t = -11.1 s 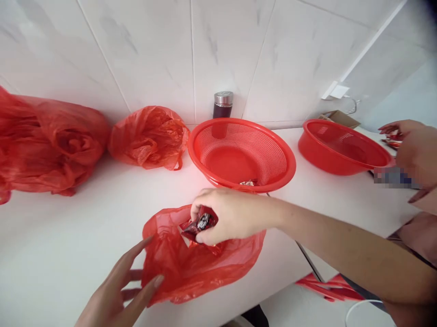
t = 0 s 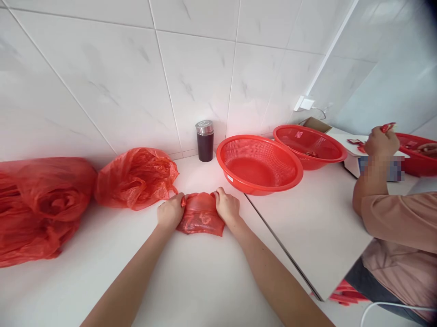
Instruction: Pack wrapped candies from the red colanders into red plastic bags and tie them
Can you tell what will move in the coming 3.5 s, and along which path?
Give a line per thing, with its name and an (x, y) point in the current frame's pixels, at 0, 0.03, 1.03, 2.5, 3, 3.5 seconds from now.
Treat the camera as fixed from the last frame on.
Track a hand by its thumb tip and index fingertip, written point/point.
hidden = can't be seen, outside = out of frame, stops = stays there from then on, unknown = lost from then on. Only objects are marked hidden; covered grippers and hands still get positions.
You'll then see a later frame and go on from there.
red plastic bag: (201, 214) (200, 215) (205, 226) (183, 257) hidden hidden
left hand: (187, 199)/(182, 202) (186, 200)/(181, 203) (191, 206)/(196, 207) (178, 242)/(184, 242) outside unknown
right hand: (216, 193)/(217, 195) (217, 193)/(217, 194) (210, 207)/(211, 201) (204, 207)/(205, 192) (203, 207)/(206, 200) (201, 211)/(204, 203)

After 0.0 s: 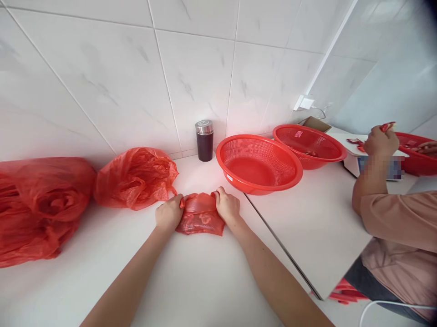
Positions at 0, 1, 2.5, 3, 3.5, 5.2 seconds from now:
red plastic bag: (200, 214) (205, 225) (182, 258) hidden hidden hidden
left hand: (186, 200)/(181, 203) (191, 206)/(196, 206) (178, 242)/(183, 242) outside unknown
right hand: (217, 193)/(217, 194) (210, 207)/(210, 201) (204, 207)/(205, 191) (203, 207)/(206, 200) (201, 210)/(204, 203) (201, 213)/(203, 205)

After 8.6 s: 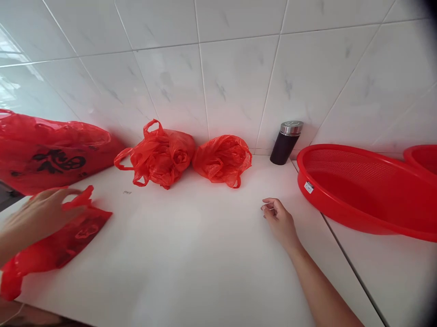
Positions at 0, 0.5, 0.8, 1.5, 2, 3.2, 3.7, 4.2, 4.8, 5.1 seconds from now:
empty red plastic bag: hidden hidden hidden (283, 232) (295, 227) (286, 221) (272, 216) (270, 212) (283, 214) (242, 215)
right hand: (265, 207)/(264, 204) (262, 207)/(256, 195) (228, 186)/(226, 178) (340, 235)/(324, 239) outside (299, 242)/(286, 237) (328, 259)/(313, 230) (294, 231)/(295, 213) (339, 225)/(325, 219) (418, 231)/(391, 221)

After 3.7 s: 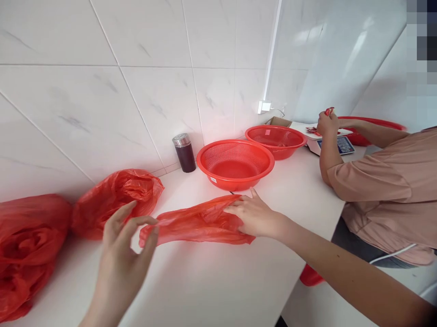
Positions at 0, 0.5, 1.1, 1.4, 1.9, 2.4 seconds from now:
empty red plastic bag: (201, 223) (201, 219) (205, 216) (179, 243) (191, 227) (191, 227)
left hand: (160, 229)/(159, 225) (192, 221)/(194, 209) (186, 231)/(190, 227) (183, 258)/(188, 232) unknown
right hand: (239, 226)/(225, 213) (217, 223)/(213, 208) (228, 202)/(221, 203) (255, 180)/(248, 180) (273, 162)/(274, 153) (280, 145)/(286, 144)

